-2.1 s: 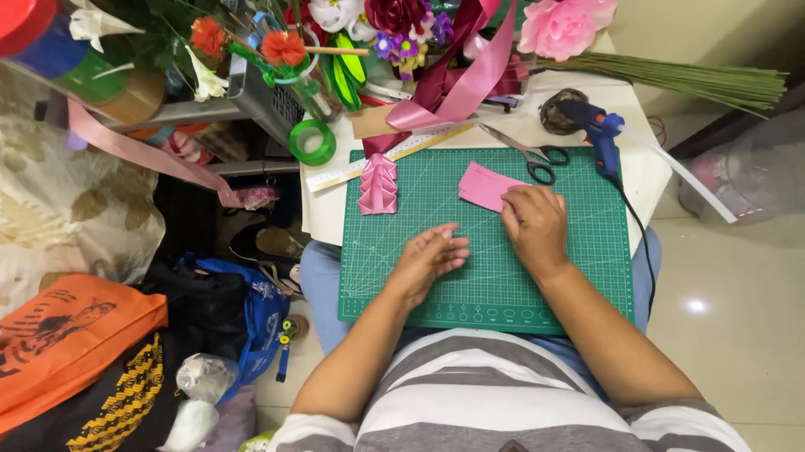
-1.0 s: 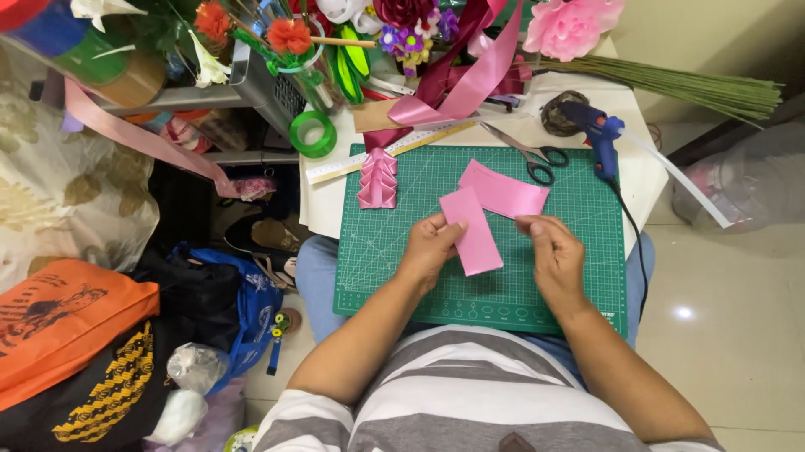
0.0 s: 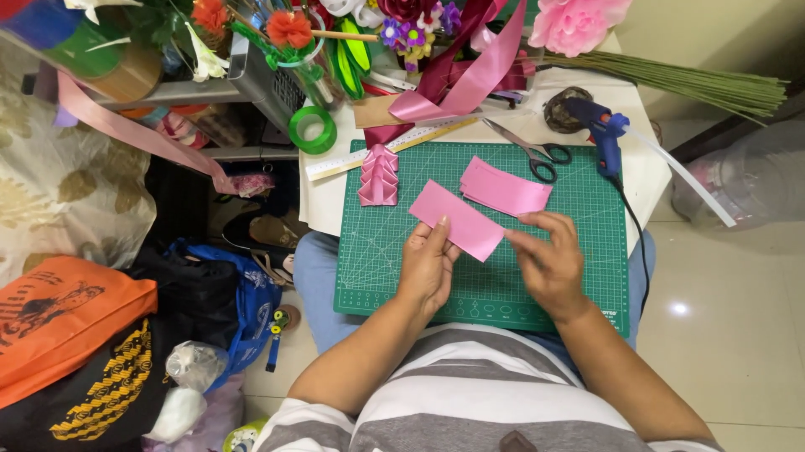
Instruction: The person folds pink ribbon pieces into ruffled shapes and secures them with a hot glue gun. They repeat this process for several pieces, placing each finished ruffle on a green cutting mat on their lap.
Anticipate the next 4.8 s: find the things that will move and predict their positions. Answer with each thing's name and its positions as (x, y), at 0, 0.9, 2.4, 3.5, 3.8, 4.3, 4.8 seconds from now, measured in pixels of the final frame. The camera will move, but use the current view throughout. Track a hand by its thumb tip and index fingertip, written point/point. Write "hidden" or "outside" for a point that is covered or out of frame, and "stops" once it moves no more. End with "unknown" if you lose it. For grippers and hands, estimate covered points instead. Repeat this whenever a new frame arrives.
pink satin ribbon piece: (457, 221) (479, 255) (484, 267) stops
blue hot glue gun: (604, 128) (603, 127) (548, 252) stops
left hand: (446, 217)/(450, 209) (476, 249)/(478, 227) (486, 254)/(478, 218) stops
right hand: (514, 239)/(507, 234) (584, 150)/(605, 127) (545, 268)/(556, 277) stops

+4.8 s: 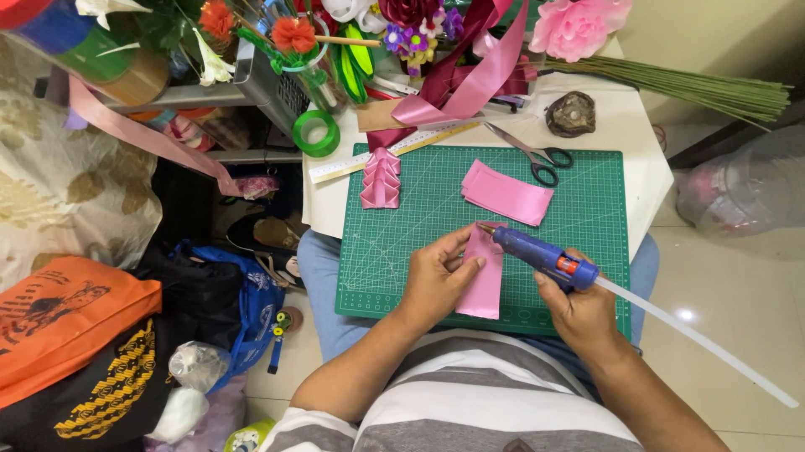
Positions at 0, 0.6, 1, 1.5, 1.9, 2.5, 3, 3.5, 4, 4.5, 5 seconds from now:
pink satin ribbon piece: (482, 271) (454, 221) (432, 211) (432, 210) (432, 210) (431, 211) (428, 211) (427, 212) (435, 215) (447, 218) (450, 215)
blue hot glue gun: (545, 257) (559, 264) (520, 273) (516, 272) (515, 272) (514, 273) (514, 268) (599, 132) stops
left hand: (483, 259)/(478, 222) (440, 217)/(450, 220) (412, 210)/(425, 210) (413, 212)/(424, 217) (414, 213)/(425, 220) (413, 213)/(424, 218) (410, 214)/(421, 219) (411, 213)/(420, 220) (419, 213)/(427, 221) (433, 214)/(441, 223) (444, 220)/(457, 226)
right hand: (538, 274)/(551, 284) (544, 281)/(539, 303) (519, 288)/(525, 285) (515, 285)/(521, 284) (514, 284)/(521, 284) (513, 286)/(519, 286) (516, 287)/(526, 278) (590, 143)/(598, 141) (576, 152)/(604, 135) (490, 256)/(492, 242) (479, 235)/(484, 233)

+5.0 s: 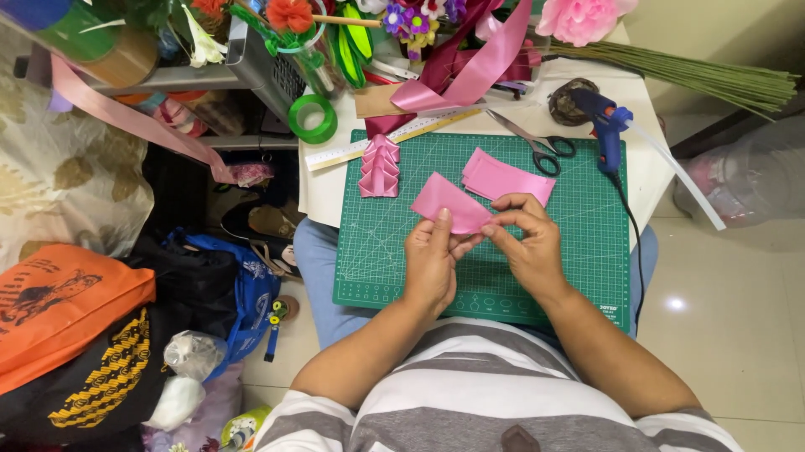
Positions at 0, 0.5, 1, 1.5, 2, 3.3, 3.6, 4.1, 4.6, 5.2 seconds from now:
pink satin ribbon piece: (453, 206) (454, 208) (451, 210) (449, 211) (456, 214) (485, 261) (475, 267) (468, 270) (465, 269) (470, 241)
left hand: (447, 211)/(460, 218) (452, 216)/(464, 217) (475, 224)/(467, 220) (474, 220)/(463, 218) (478, 224)/(466, 218) (475, 239)/(481, 213) (472, 233)/(475, 203) (473, 243)/(469, 200) (474, 245)/(466, 202) (471, 234)/(440, 187)
right hand: (483, 227)/(487, 224) (479, 221)/(490, 225) (479, 224)/(494, 223) (474, 226)/(480, 219) (481, 222)/(485, 222) (511, 239)/(505, 225) (504, 258)/(493, 255) (499, 264)/(487, 262) (497, 265)/(485, 264) (504, 247)/(503, 230)

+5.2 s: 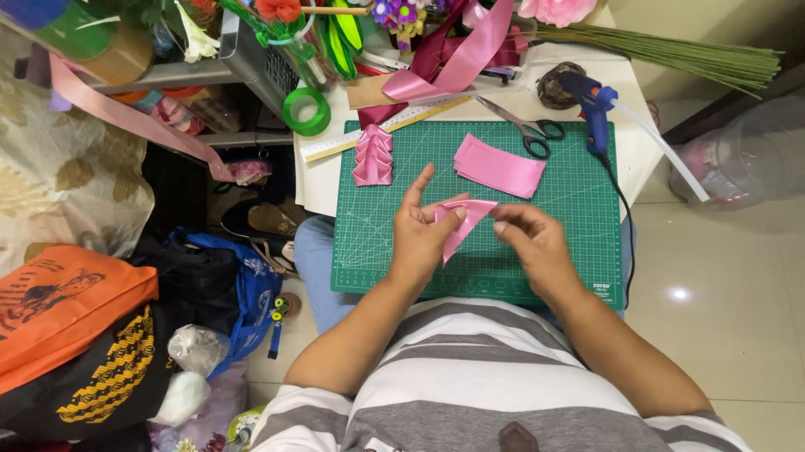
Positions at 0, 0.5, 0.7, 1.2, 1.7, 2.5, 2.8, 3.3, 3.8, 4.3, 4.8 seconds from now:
pink satin ribbon piece: (462, 222) (470, 223) (474, 227) (475, 224) (462, 205) (448, 191) (447, 189) (451, 190) stops
blue hot glue gun: (592, 102) (592, 102) (592, 102) (592, 102) (592, 102) (539, 229) (530, 234) stops
left hand: (462, 215)/(431, 171) (473, 216)/(436, 165) (471, 221)/(441, 180) (473, 233)/(446, 183) (460, 219)/(434, 178) (449, 204)/(440, 192) (445, 204)/(435, 191) (448, 208)/(440, 192) stops
right hand: (495, 227)/(493, 211) (477, 227)/(481, 229) (477, 223)/(482, 226) (495, 219)/(496, 223) (585, 148)/(625, 130) (527, 245)/(527, 257) (520, 251)/(527, 257) (524, 249)/(532, 253) (523, 252)/(531, 253) (521, 250)/(528, 249) (520, 248)/(527, 247)

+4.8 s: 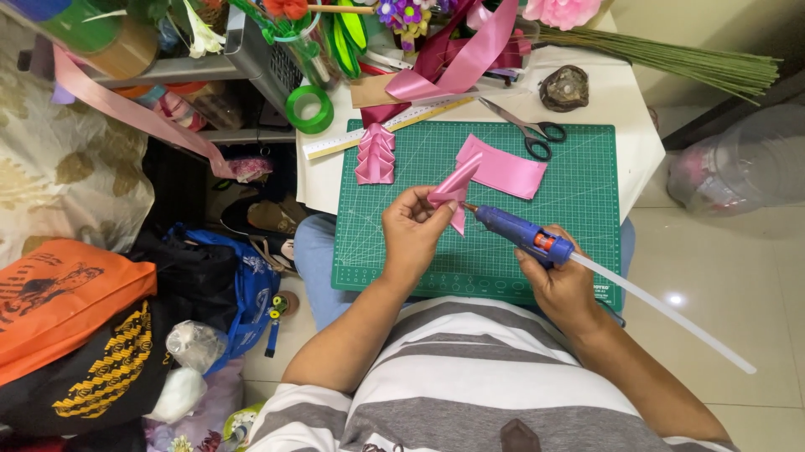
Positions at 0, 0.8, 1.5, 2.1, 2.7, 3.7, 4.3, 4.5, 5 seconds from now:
pink satin ribbon piece: (455, 190) (459, 194) (460, 197) (455, 197) (449, 196) (467, 201) (468, 201) (471, 199) (476, 204)
blue hot glue gun: (525, 235) (533, 229) (532, 229) (567, 175) (592, 105) stops
left hand: (452, 206)/(444, 192) (454, 209)/(446, 190) (455, 212)/(449, 193) (450, 211)/(443, 193) (449, 208)/(441, 195) (468, 214)/(461, 200) (473, 218)/(463, 198) (475, 219)/(465, 198) (479, 224)/(470, 200)
right hand: (520, 247)/(527, 245) (526, 242)/(533, 243) (527, 242)/(534, 244) (559, 191)/(574, 188) (573, 124)/(599, 118) (479, 234)/(476, 232) (479, 223)/(481, 223) (480, 221)/(484, 223) (472, 228)/(480, 225)

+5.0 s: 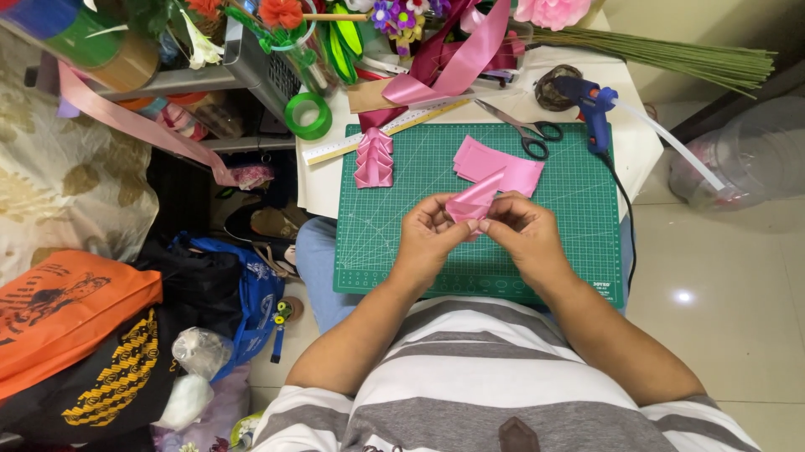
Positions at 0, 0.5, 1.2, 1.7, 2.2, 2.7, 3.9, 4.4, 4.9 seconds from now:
pink satin ribbon piece: (474, 202) (482, 205) (484, 218) (476, 233) (474, 238) (473, 241) (465, 239) (467, 232) (468, 230)
left hand: (478, 222)/(469, 199) (485, 228)/(473, 200) (479, 235)/(468, 195) (476, 227)/(470, 199) (482, 226)/(477, 202) (475, 224)/(471, 199) (474, 218)/(464, 193) (473, 218)/(454, 186) (477, 224)/(454, 187)
right hand: (471, 226)/(479, 223) (479, 226)/(488, 228) (504, 210)/(508, 183) (489, 227)/(495, 198) (489, 220)/(502, 190) (490, 222)/(493, 206) (491, 236)/(475, 231) (480, 232)/(479, 227) (475, 229)/(480, 233)

